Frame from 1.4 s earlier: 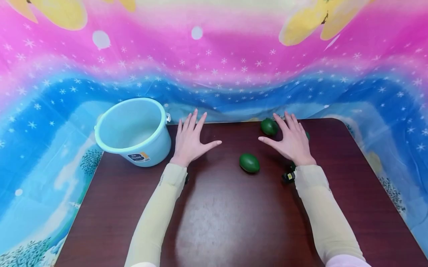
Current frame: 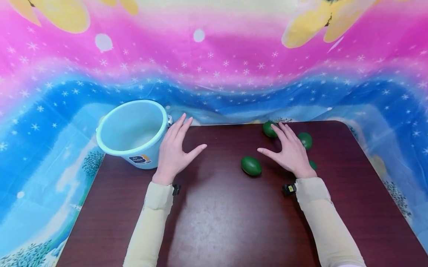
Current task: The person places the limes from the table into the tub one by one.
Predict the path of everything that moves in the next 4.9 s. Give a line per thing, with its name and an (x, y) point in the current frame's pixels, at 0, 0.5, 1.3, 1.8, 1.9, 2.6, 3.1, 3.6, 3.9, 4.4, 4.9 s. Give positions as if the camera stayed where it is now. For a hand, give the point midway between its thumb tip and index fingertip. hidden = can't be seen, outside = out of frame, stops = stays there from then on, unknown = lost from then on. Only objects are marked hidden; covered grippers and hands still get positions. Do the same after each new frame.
light blue plastic bucket: (134, 135) (134, 135) (134, 135) (134, 135) (134, 135) (136, 134) (139, 135) (143, 134) (144, 133) (152, 133) (160, 132)
green lime: (313, 166) (313, 166) (313, 166) (313, 166) (313, 166) (313, 166) (313, 166) (313, 166) (313, 166) (313, 166) (294, 158)
left hand: (200, 132) (179, 129) (139, 132) (113, 136) (111, 137) (123, 145) (131, 148) (134, 146) (135, 146) (143, 146) (149, 146)
right hand: (269, 137) (272, 138) (284, 138) (294, 139) (296, 140) (301, 142) (306, 146) (308, 148) (307, 154) (304, 163) (302, 163)

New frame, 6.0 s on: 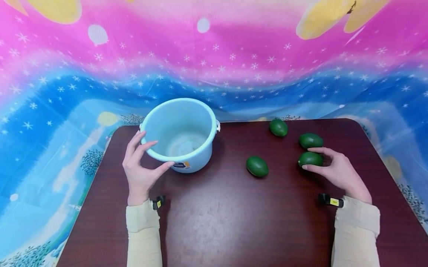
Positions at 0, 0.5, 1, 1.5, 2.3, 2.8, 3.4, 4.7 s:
light blue plastic bucket: (181, 135) (195, 142) (204, 147) (209, 155) stops
green lime: (311, 161) (311, 159) (310, 158) (310, 159) (309, 159) (309, 152) (313, 139) (302, 139)
left hand: (165, 152) (175, 156) (181, 162) (182, 168) (193, 164) (194, 169) (188, 168) (189, 167)
right hand: (311, 159) (312, 157) (311, 157) (310, 157) (310, 157) (310, 150) (316, 136) (305, 139)

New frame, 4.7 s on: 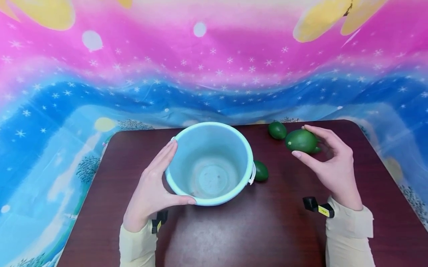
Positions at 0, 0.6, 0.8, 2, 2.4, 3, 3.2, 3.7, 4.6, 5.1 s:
green lime: (302, 142) (278, 142) (269, 144) (240, 154) (236, 157) (232, 160) (231, 161) (228, 170) (220, 170) (220, 170)
right hand: (304, 142) (282, 142) (272, 144) (244, 156) (242, 161) (237, 163) (235, 165) (234, 166) (240, 159) (252, 148)

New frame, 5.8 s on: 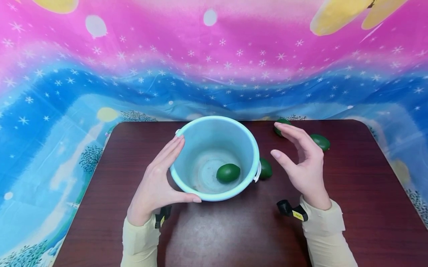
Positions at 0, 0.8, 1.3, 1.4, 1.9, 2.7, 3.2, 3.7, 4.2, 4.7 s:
right hand: (279, 136) (305, 125) (323, 121) (325, 121) (325, 122) (324, 125) (319, 131) (315, 136) (318, 138) (318, 138)

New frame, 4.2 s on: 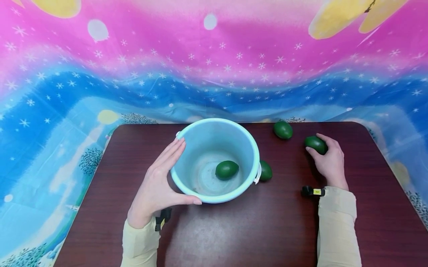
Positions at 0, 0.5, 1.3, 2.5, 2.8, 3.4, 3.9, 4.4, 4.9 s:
green lime: (316, 145) (316, 145) (316, 145) (318, 136) (319, 135) (319, 130) (310, 130) (298, 134) (297, 135)
right hand: (317, 139) (318, 140) (318, 140) (319, 131) (319, 130) (320, 127) (310, 128) (298, 132) (296, 136)

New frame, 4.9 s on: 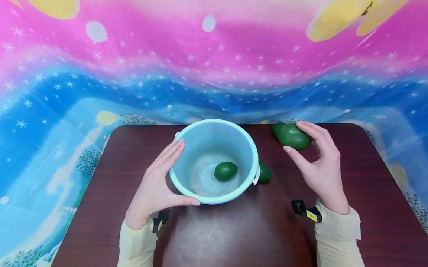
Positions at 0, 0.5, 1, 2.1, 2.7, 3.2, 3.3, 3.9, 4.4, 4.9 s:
green lime: (295, 136) (294, 138) (286, 143) (264, 153) (251, 160) (246, 163) (244, 165) (233, 171) (230, 173) (228, 176)
right hand: (295, 137) (294, 138) (287, 144) (268, 154) (255, 162) (251, 165) (248, 166) (237, 174) (234, 176) (231, 179)

